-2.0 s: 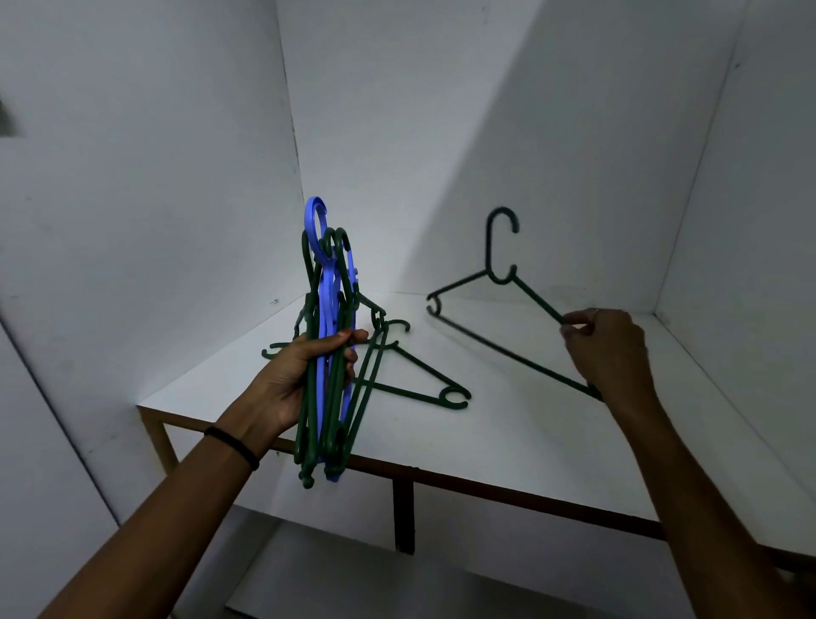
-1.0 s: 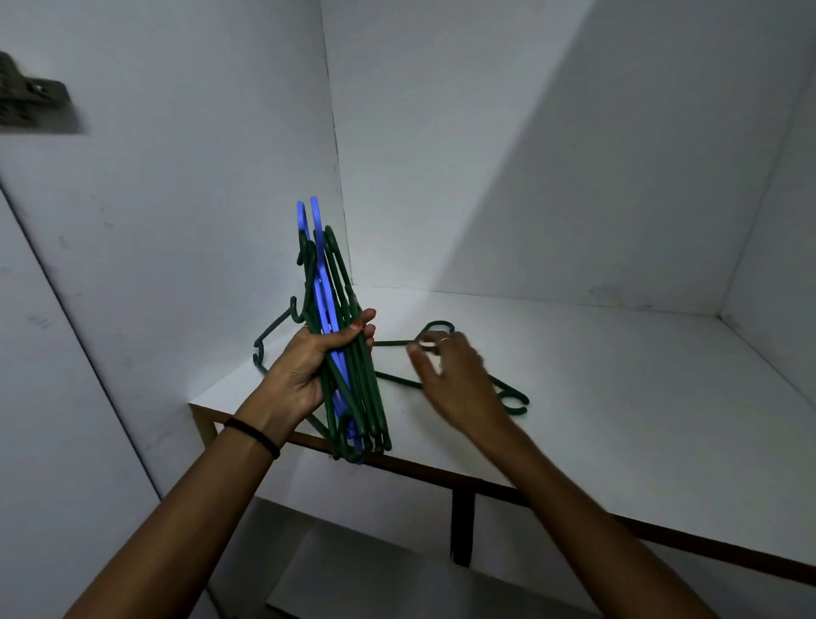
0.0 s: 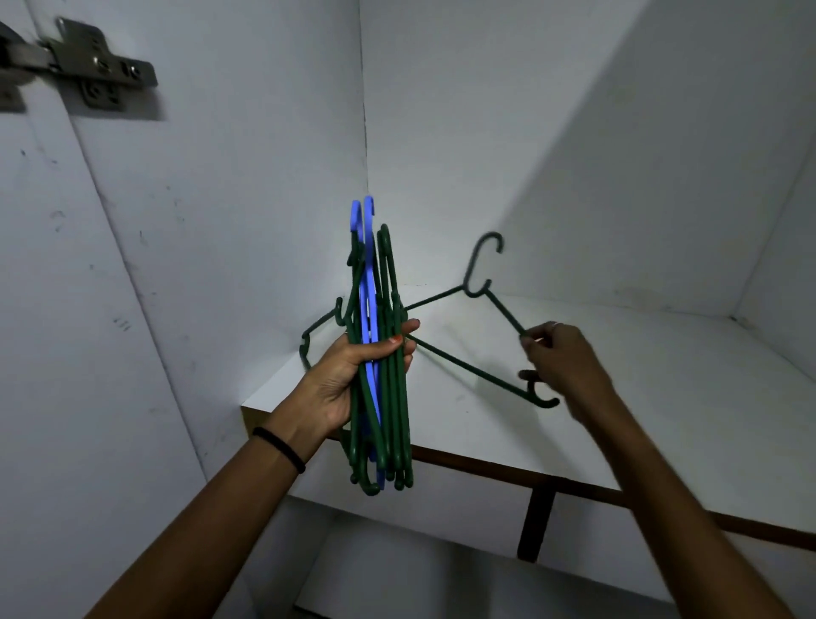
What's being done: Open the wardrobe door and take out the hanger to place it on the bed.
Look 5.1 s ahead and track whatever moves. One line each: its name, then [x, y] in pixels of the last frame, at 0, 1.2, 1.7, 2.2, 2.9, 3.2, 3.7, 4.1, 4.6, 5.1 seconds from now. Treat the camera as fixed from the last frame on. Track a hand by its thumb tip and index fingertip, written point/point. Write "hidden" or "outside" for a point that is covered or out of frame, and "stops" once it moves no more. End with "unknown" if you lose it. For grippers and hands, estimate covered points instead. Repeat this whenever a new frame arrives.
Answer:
bunch of green and blue hangers: [377, 351] [392, 384] [409, 393] [445, 452] outside hidden hidden hidden hidden hidden
left hand: [404, 346]/[419, 330] [412, 338]/[430, 347] [435, 347]/[452, 346] [483, 412]/[485, 381] outside unknown
right hand: [522, 340]/[518, 339] [376, 410]/[376, 403] [408, 419]/[388, 412] [465, 500]/[418, 485] unknown

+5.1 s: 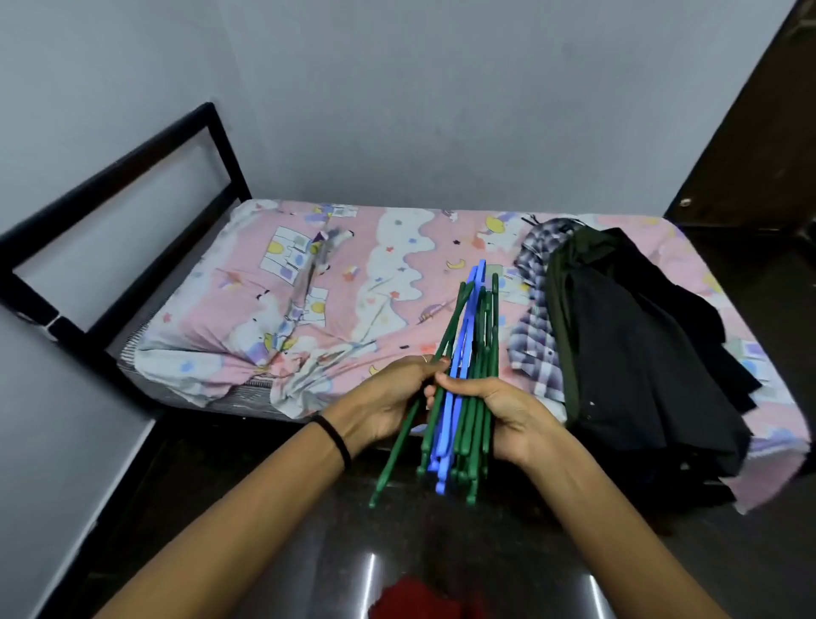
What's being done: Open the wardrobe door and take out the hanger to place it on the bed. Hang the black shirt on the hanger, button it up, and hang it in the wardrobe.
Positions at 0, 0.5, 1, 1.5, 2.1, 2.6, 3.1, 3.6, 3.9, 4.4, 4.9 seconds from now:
bunch of green and blue hangers: [462, 380] [416, 315] [438, 259] [387, 243] stops
left hand: [448, 364]/[448, 379] [404, 271]/[409, 276] [422, 214]/[429, 210] [368, 247]/[365, 253] [370, 250]/[365, 254] [375, 259]/[373, 259] [420, 303]/[422, 296] [458, 386]/[454, 380] [442, 395]/[449, 393] [506, 412]/[497, 413] [513, 337]/[515, 338]
right hand: [432, 385]/[428, 393] [381, 286]/[381, 288] [414, 216]/[412, 212] [381, 263]/[392, 266] [404, 251]/[413, 254] [437, 270]/[458, 272] [474, 326]/[495, 329] [488, 396]/[495, 388] [491, 398]/[490, 399] [545, 386]/[548, 388] [533, 380]/[548, 385]

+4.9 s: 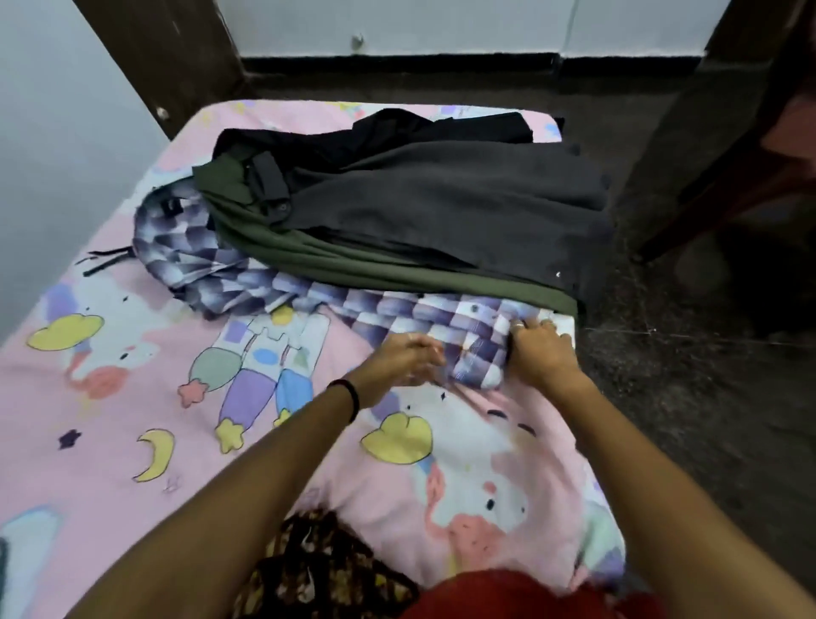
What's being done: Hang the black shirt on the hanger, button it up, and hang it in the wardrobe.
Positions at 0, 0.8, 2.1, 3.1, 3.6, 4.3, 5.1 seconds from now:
black button-up shirt: [446, 211] [446, 211] [459, 208] hidden hidden outside hidden
left hand: [443, 358]/[445, 356] [304, 416]/[272, 343] [334, 370]/[285, 324] unknown
right hand: [512, 347]/[513, 328] [451, 354]/[462, 335] [317, 196]/[295, 185] unknown

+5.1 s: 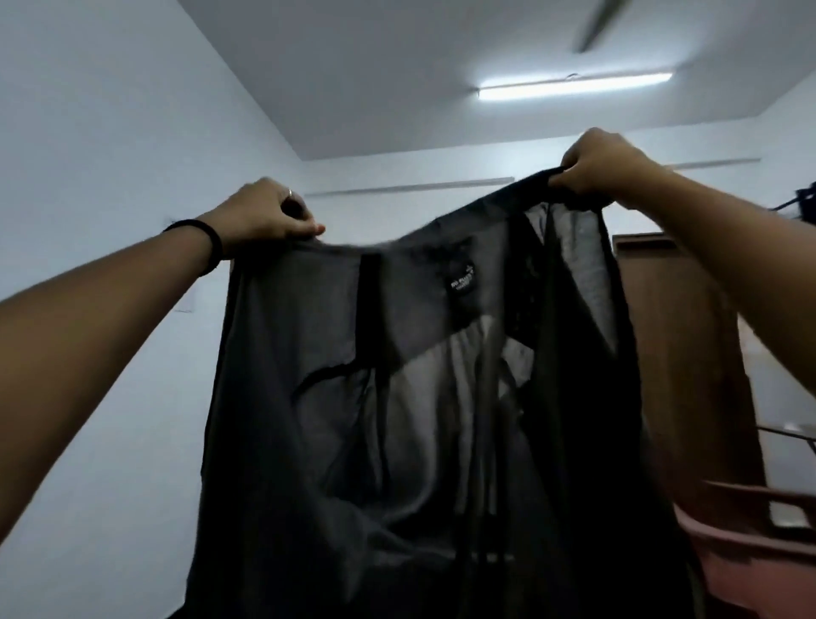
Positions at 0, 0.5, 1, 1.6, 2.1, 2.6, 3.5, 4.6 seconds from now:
black button-up shirt: [433, 434] [423, 335] [375, 477] outside outside outside outside outside
left hand: [323, 232]/[313, 236] [239, 64]/[227, 90] [261, 251]/[261, 263] outside outside outside outside outside
right hand: [557, 183]/[567, 191] [576, 49]/[587, 64] [511, 264]/[521, 273] outside outside outside outside outside

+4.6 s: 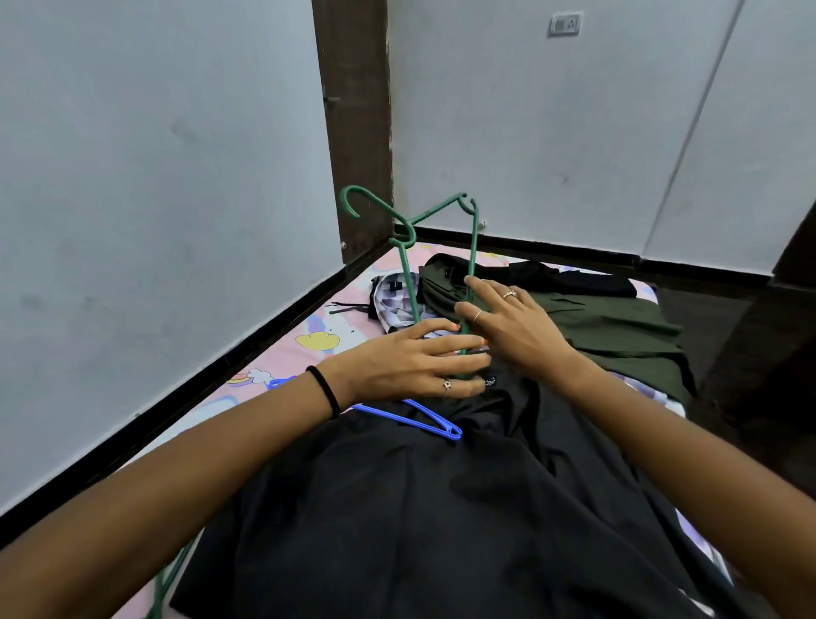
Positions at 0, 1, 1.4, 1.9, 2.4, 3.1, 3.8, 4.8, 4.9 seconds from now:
black button-up shirt: [459, 510] [459, 510] [459, 510] [459, 510] [461, 479] [451, 452] [467, 496] [502, 512] [501, 510]
green plastic hanger: [436, 268] [511, 288] [504, 278] [522, 294] [517, 314] [525, 331] [490, 371] [484, 398] [488, 401]
blue plastic hanger: [389, 411] [364, 393] [329, 352] [287, 375] [301, 365] stops
left hand: [453, 360]/[479, 373] [391, 423]/[395, 419] [372, 335]/[363, 337] [336, 369]/[337, 369] [411, 366]/[404, 376] [409, 329]/[406, 331] [452, 422]/[454, 423] [468, 386]/[458, 376] [472, 384]/[462, 378]
right hand: [473, 334]/[463, 309] [530, 293]/[531, 304] [526, 272]/[521, 284] [557, 295]/[546, 307] [556, 326]/[542, 332] [558, 348]/[544, 351] [513, 388]/[500, 390] [554, 381]/[563, 385] [561, 373]/[564, 378]

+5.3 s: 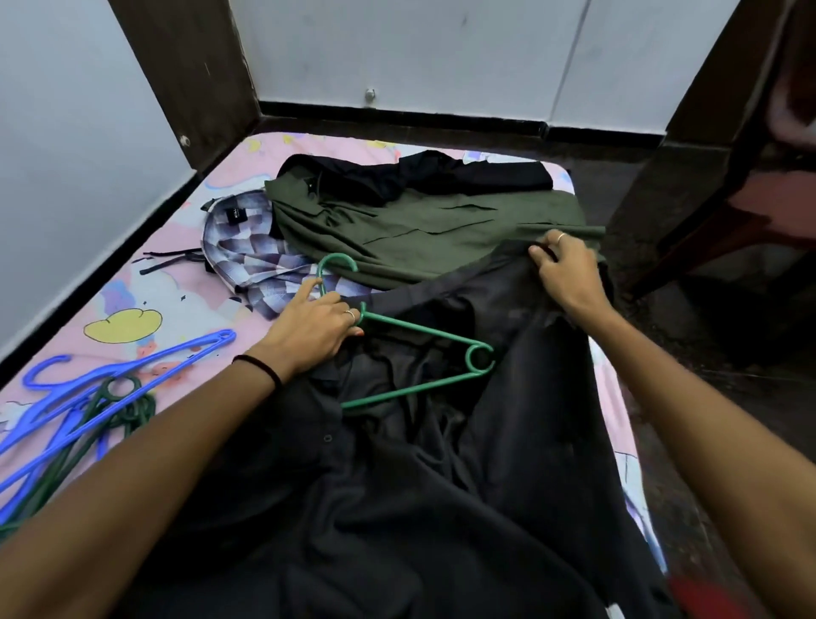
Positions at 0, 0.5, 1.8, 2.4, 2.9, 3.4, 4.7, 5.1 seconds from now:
black button-up shirt: [421, 479] [463, 592] hidden hidden hidden hidden hidden hidden
green plastic hanger: [383, 355] [420, 302] hidden hidden hidden hidden hidden hidden
left hand: [349, 334]/[336, 329] [387, 263]/[352, 265] unknown
right hand: [532, 249]/[534, 256] [786, 91]/[777, 79] unknown

